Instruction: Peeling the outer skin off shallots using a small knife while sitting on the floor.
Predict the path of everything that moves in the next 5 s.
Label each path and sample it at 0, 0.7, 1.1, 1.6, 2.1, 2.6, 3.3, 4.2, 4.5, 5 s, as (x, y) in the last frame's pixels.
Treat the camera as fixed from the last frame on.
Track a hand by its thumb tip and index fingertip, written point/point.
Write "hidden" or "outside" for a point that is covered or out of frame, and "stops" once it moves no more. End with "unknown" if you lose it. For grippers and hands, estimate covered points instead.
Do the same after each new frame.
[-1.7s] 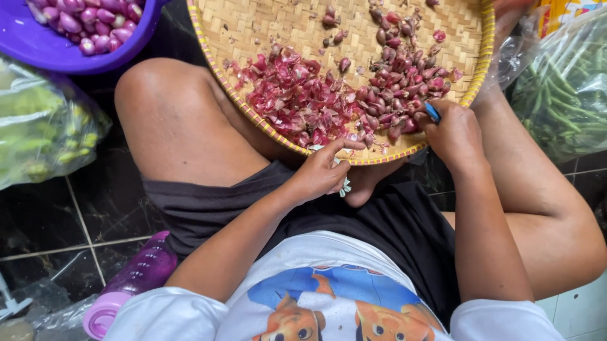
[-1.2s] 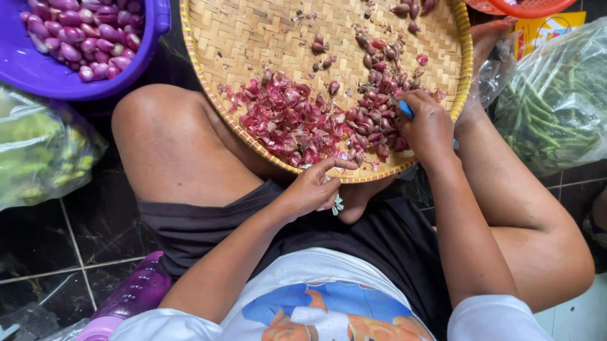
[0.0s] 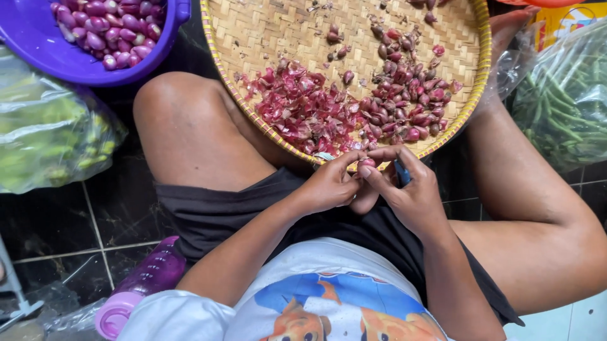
small blue-handled knife: (402, 172) (398, 182) (403, 188) (398, 195) (398, 191) (413, 173) (375, 192) stops
small purple shallot: (366, 165) (356, 178) (357, 179) (358, 177) (361, 181) (357, 177) (357, 178) (360, 179) (361, 180) (360, 186)
left hand: (360, 179)/(375, 161) (360, 186)/(373, 146) (361, 190)/(362, 121) (364, 189)/(372, 127) (368, 190)/(380, 185) (362, 175)/(363, 183) (360, 176)/(361, 181) (364, 184)/(364, 179) (365, 186)/(362, 182) (363, 188)/(363, 187)
right hand: (361, 169)/(369, 152) (364, 173)/(365, 170) (362, 182)/(364, 168) (365, 184)/(363, 175) (373, 175)/(371, 173) (381, 157)/(383, 144) (367, 192)/(365, 163) (368, 188)/(369, 171) (367, 187)/(370, 172) (367, 191)/(371, 176)

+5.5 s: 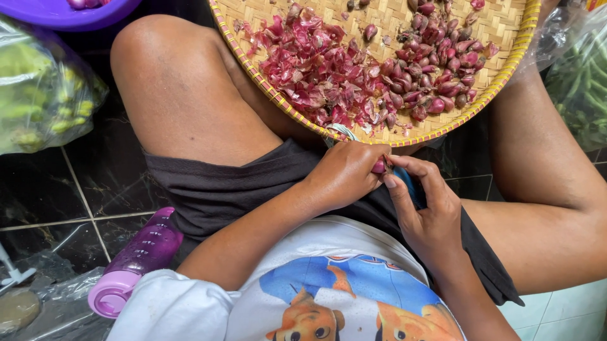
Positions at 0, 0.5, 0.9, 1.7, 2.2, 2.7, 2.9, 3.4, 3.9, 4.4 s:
small blue-handled knife: (402, 177) (397, 168) (412, 152) (442, 172) (428, 169) (397, 170) (399, 170) (401, 173) (406, 163) (422, 160)
left hand: (381, 167)/(381, 170) (386, 168)/(381, 170) (387, 166)/(383, 164) (383, 165)/(400, 121) (386, 159)/(390, 153) (385, 159)/(377, 163) (388, 161)/(377, 164) (385, 164)/(388, 161) (386, 161)/(387, 162) (391, 154)/(400, 151)
right hand: (388, 176)/(397, 158) (388, 170)/(387, 153) (420, 144)/(405, 120) (392, 169)/(398, 151) (389, 153)/(391, 153) (398, 172)/(394, 147) (398, 171)/(396, 148) (393, 175)/(398, 158) (409, 164)/(403, 147) (422, 161)/(408, 140)

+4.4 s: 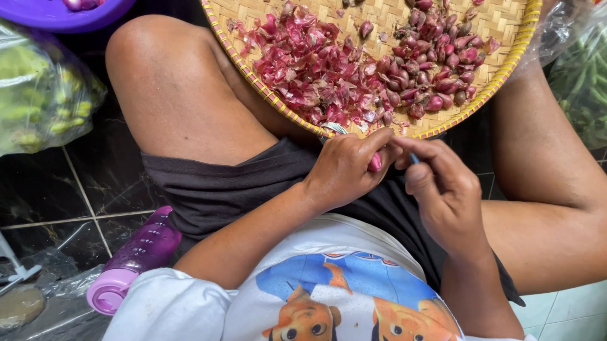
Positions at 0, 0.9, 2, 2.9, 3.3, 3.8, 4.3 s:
small blue-handled knife: (414, 159) (429, 184) (414, 204) (425, 204) (436, 196) (425, 198) (431, 199)
small purple shallot: (375, 162) (382, 171) (382, 183) (385, 196) (385, 192) (381, 177) (383, 179)
left hand: (385, 153)/(393, 150) (388, 173)/(391, 170) (382, 197)/(378, 194) (384, 200)/(375, 219) (389, 199)/(383, 204) (383, 186)/(399, 166) (390, 188)/(402, 167)
right hand: (413, 160)/(400, 139) (399, 176)/(397, 158) (394, 203)/(393, 180) (412, 214)/(392, 185) (397, 193)/(395, 193) (395, 177)/(395, 173) (391, 182)/(393, 178)

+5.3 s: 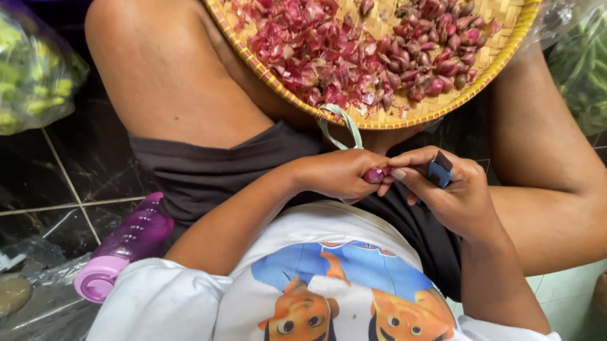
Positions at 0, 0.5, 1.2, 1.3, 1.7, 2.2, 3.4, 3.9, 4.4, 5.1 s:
small blue-handled knife: (439, 172) (425, 182) (427, 171) (425, 176) (414, 181) (440, 160) (407, 184) (416, 176) (425, 186) (426, 191)
small purple shallot: (376, 174) (377, 154) (379, 166) (375, 164) (373, 157) (372, 157) (372, 166) (382, 165) (376, 173) (374, 165)
left hand: (373, 184)/(376, 193) (388, 167)/(387, 159) (382, 171)/(388, 154) (375, 172)/(380, 150) (385, 174)/(382, 145) (381, 157)/(395, 133) (369, 170)/(379, 164) (385, 169)/(386, 164) (377, 174)/(381, 165) (379, 167)/(379, 158)
right hand: (398, 172)/(394, 165) (388, 165)/(388, 163) (383, 177)/(382, 147) (383, 178)/(380, 166) (376, 171)/(378, 162) (408, 140)/(416, 98) (388, 192)/(383, 161) (399, 177)/(392, 158) (390, 193)/(388, 166) (388, 172)/(391, 170)

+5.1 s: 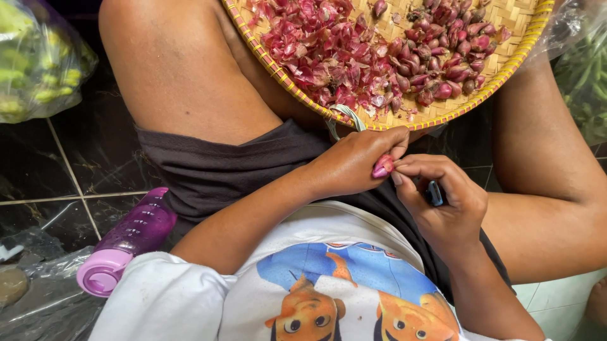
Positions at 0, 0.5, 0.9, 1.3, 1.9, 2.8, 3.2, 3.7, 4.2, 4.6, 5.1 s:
small blue-handled knife: (435, 193) (445, 188) (451, 181) (454, 160) (409, 178) (400, 176) (432, 184) (429, 193) (423, 191) (433, 174) (427, 179)
small purple shallot: (383, 167) (393, 157) (386, 161) (382, 158) (377, 159) (379, 165) (380, 167) (378, 161) (380, 160) (379, 158) (381, 142)
left hand: (386, 169)/(388, 159) (397, 165)/(394, 154) (395, 166)/(388, 159) (386, 157)/(394, 149) (378, 166)/(385, 157) (383, 166)/(383, 161) (384, 170)/(381, 162) (385, 167)/(388, 157) (385, 162)/(393, 150) (385, 160)/(401, 128) (387, 154)/(400, 120)
right hand: (397, 173)/(401, 172) (405, 167)/(407, 166) (413, 160)/(415, 156) (429, 143)/(428, 105) (387, 182)/(386, 150) (404, 185)/(392, 159) (391, 173)/(391, 167) (388, 168)/(394, 166) (417, 152)/(416, 149) (385, 161)/(393, 147) (383, 150)/(389, 148)

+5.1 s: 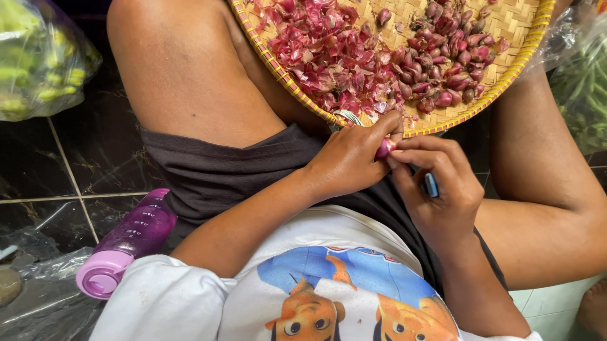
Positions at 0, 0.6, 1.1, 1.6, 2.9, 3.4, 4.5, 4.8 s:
small blue-handled knife: (432, 185) (447, 157) (432, 168) (427, 167) hidden (443, 174) (426, 181) (426, 180)
left hand: (390, 159)/(403, 126) (387, 151)/(383, 141) (391, 152)/(390, 134) (397, 147)/(401, 141) (400, 153)/(415, 135) (396, 166)/(408, 151) (402, 173)/(388, 163) (396, 175)/(390, 165)
right hand: (388, 156)/(394, 154) (418, 129)/(422, 108) (392, 146)/(392, 134) (436, 171)/(418, 116) (432, 154)/(426, 135) (391, 163)/(402, 143) (409, 188)/(408, 154) (402, 184)/(408, 155)

